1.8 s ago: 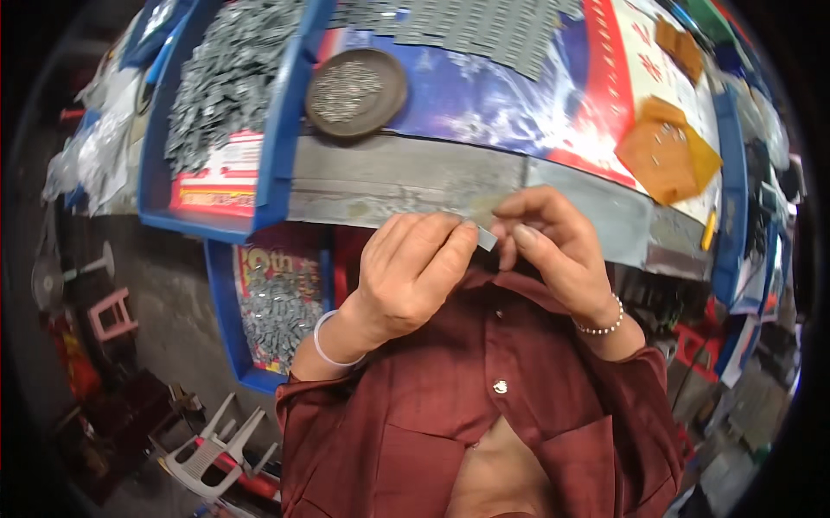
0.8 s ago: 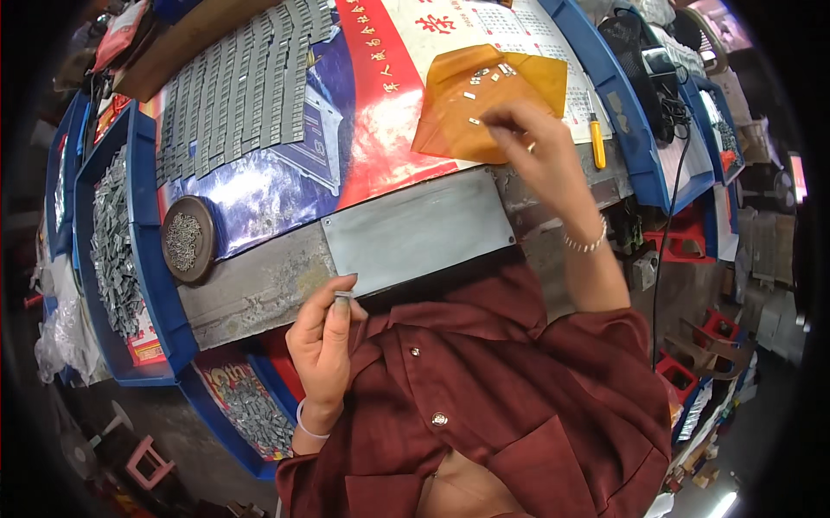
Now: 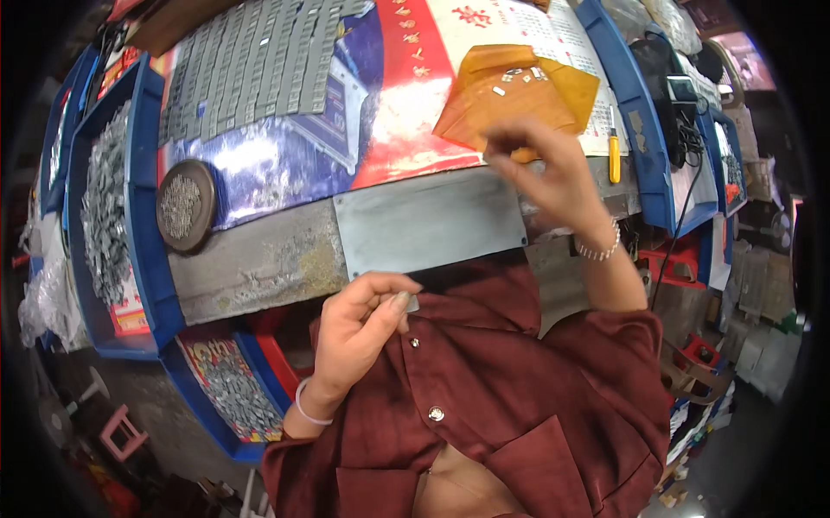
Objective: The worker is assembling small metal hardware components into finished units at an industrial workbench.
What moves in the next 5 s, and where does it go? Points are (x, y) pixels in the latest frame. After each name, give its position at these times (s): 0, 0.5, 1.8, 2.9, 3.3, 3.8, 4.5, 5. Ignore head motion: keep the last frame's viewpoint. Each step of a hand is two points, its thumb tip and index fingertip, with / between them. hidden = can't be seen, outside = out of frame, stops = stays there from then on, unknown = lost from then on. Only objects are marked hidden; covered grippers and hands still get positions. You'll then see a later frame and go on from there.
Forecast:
small gray rectangular plate: (410, 303) (435, 281) (407, 287) (388, 290) (381, 293) (380, 290) (379, 36) (366, 13)
tiny silver metal clip: (471, 197) (438, 263) (418, 281) (388, 285) (383, 286) (384, 287) hidden hidden
left hand: (400, 299)/(412, 284) (426, 265)/(441, 259) (392, 284)/(391, 261) (384, 298)/(361, 264) (385, 296)/(361, 264) (378, 297)/(357, 252) (301, 289)/(269, 255) (250, 340)/(245, 329)
right hand: (499, 158)/(492, 138) (450, 269)/(450, 261) (424, 276)/(431, 273) (397, 285)/(393, 262) (399, 288)/(395, 269) (409, 297)/(397, 272) (394, 40)/(400, 30) (369, 16)/(375, 5)

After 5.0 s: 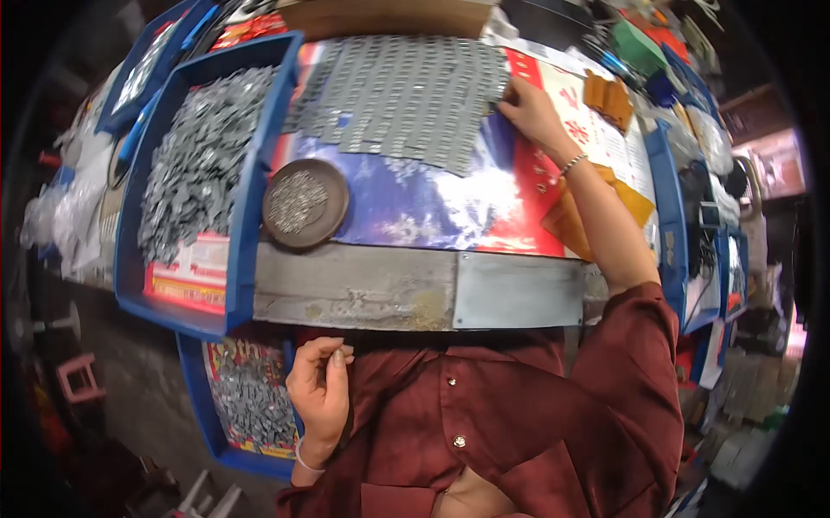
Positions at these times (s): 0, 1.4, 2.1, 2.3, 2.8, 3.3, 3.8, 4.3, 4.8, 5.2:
small gray rectangular plate: hidden (308, 334) (490, 342) (484, 344) (487, 343) (494, 347) (495, 347) (504, 331) (501, 342) (499, 342)
left hand: (337, 353)/(336, 342) (301, 330)/(292, 307) (483, 339)/(487, 329) (476, 343)/(480, 331) (478, 341)/(482, 330) (489, 346)/(493, 333) (490, 345)/(493, 332) (497, 333)/(503, 321) (496, 332)/(499, 328) (491, 336)/(494, 326)
right hand: (502, 103)/(509, 96) (438, 359)/(432, 341) (608, 218)/(610, 211) (596, 217)/(600, 212) (597, 219)/(599, 215) (596, 214)/(596, 207) (595, 220)/(600, 215) (525, 339)/(526, 320) (515, 325)/(518, 323) (508, 328)/(517, 325)

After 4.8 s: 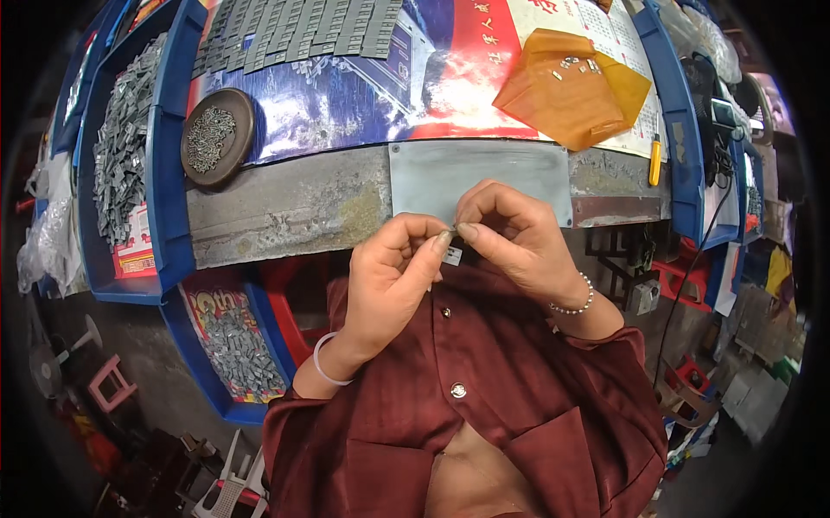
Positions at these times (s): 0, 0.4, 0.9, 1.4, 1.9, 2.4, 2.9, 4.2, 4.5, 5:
small gray rectangular plate: (450, 254) (448, 254) (427, 226) (419, 226) (419, 239) (420, 241) (414, 243) outside hidden hidden
tiny silver metal clip: (454, 229) (449, 232) (432, 219) (427, 218) (424, 233) (424, 233) (417, 239) hidden hidden hidden
left hand: (441, 241)/(446, 235) (436, 247)/(439, 234) (412, 233)/(406, 201) (416, 239)/(401, 218) (417, 246)/(414, 218) (422, 251)/(410, 218) (408, 255)/(392, 205) (314, 205)/(282, 184) (326, 202)/(312, 179) (114, 248)/(116, 237)
right hand: (464, 229)/(471, 226) (457, 234)/(470, 230) (442, 230)/(454, 224) (431, 227)/(446, 209) (434, 235)/(437, 210) (435, 242)/(440, 221) (439, 242)/(431, 215) outside (455, 6)/outside (436, 202)/(425, 192)

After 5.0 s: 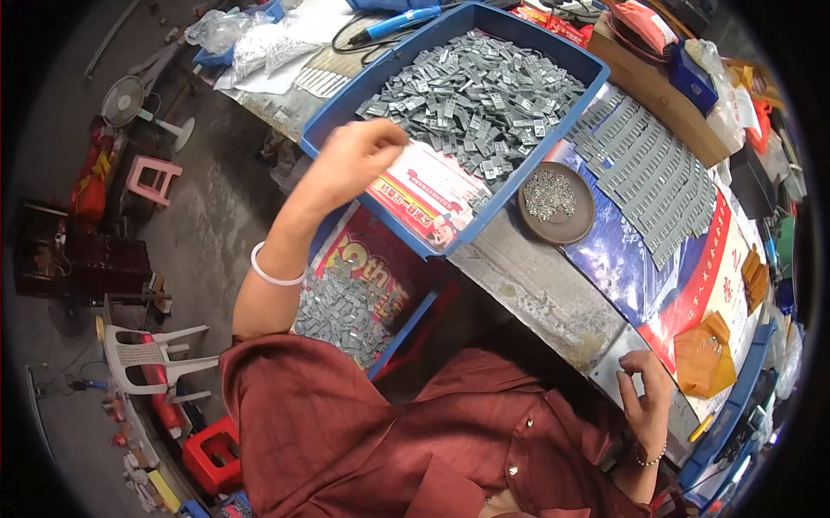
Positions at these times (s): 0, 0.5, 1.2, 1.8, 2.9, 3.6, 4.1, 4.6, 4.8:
small gray rectangular plate: hidden (490, 186) (573, 360) (597, 400) (586, 411) (585, 413) (608, 395) (604, 406) (599, 407)
tiny silver metal clip: hidden hidden hidden hidden hidden (703, 342) (621, 389) (610, 396) (605, 399)
left hand: (400, 150)/(402, 143) (476, 190)/(472, 186) (567, 347)/(574, 338) (591, 397)/(598, 386) (587, 405)/(590, 402) (585, 407)/(589, 404) (606, 393)/(609, 385) (606, 395)/(606, 394) (602, 398)/(602, 396)
right hand: (625, 376)/(630, 368) (580, 387)/(582, 378) (566, 377)/(592, 359) (607, 411)/(605, 407) (704, 359)/(707, 354) (701, 352)/(704, 342) (630, 400)/(632, 395) (629, 395)/(623, 388) (619, 401)/(617, 398)

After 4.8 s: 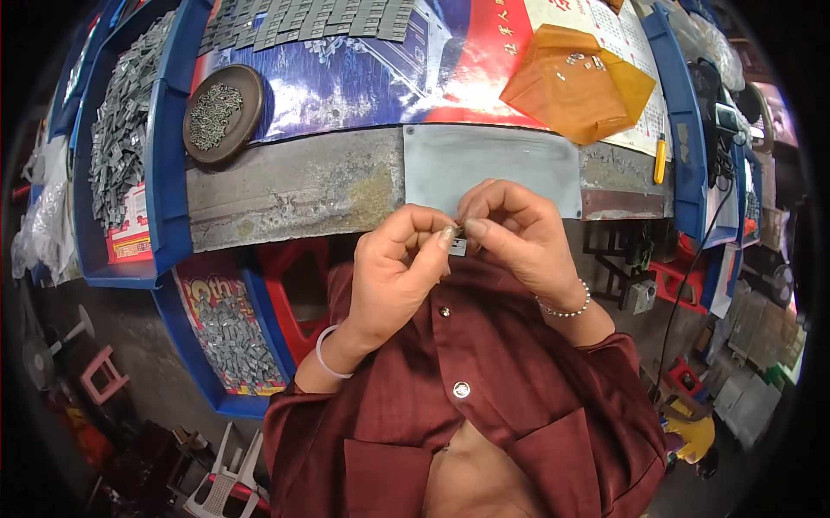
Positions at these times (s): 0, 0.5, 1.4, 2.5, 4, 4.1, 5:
small gray rectangular plate: (456, 245) (447, 228) (437, 247) (428, 267) (412, 261) (412, 261) (405, 265)
tiny silver metal clip: (462, 227) (455, 224) (446, 240) (421, 197) stops
left hand: (447, 234)/(450, 229) (436, 235)/(437, 206) (441, 253)/(443, 217) (425, 275)/(432, 238) (409, 261)/(421, 242) (409, 261)/(422, 242) (401, 264)/(412, 254)
right hand: (477, 219)/(473, 217) (464, 237)/(472, 231) (452, 239)/(467, 217) (490, 208)/(492, 196) (458, 184)/(455, 174) (459, 185)/(454, 175) (439, 210)/(431, 198)

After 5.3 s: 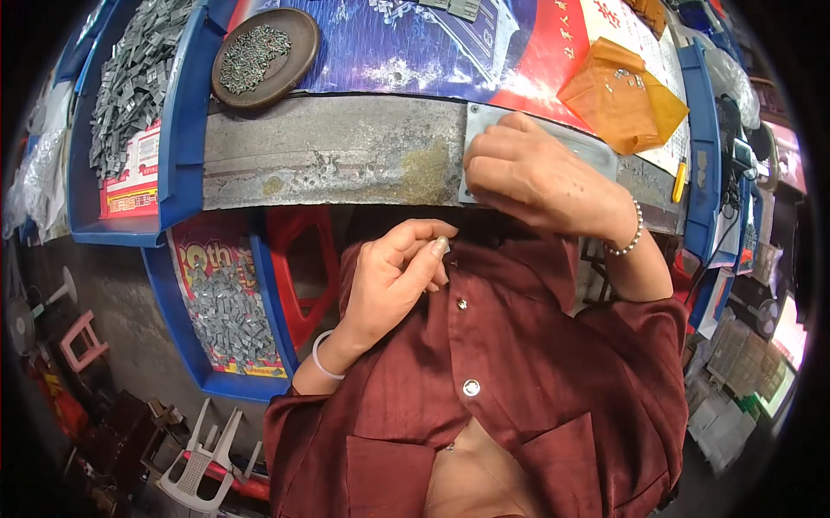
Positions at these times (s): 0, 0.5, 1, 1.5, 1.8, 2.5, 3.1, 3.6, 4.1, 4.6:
small gray rectangular plate: (442, 246) (457, 243) (446, 246) (453, 248) (460, 258) (474, 254) (468, 270) (477, 266) (475, 247) (472, 253)
tiny silver metal clip: (471, 178) (471, 178) hidden hidden hidden hidden (486, 247) (484, 268) (479, 247) hidden
left hand: (441, 244)/(450, 235) (455, 242)/(466, 228) (441, 247)/(452, 232) (449, 249)/(453, 236) (459, 260)/(461, 247) (468, 254)/(472, 251) (466, 251)/(477, 258) (471, 257)/(481, 266) (465, 247)/(470, 246) (472, 260)/(472, 253)
right hand: (490, 199)/(495, 189) (489, 191)/(472, 173) (479, 196)/(484, 184) (475, 246)/(482, 239) (483, 256)/(488, 248) (509, 232)/(491, 238) (501, 251)/(509, 244) (490, 272)/(497, 261) (490, 256)/(488, 247) (492, 266)/(485, 247)

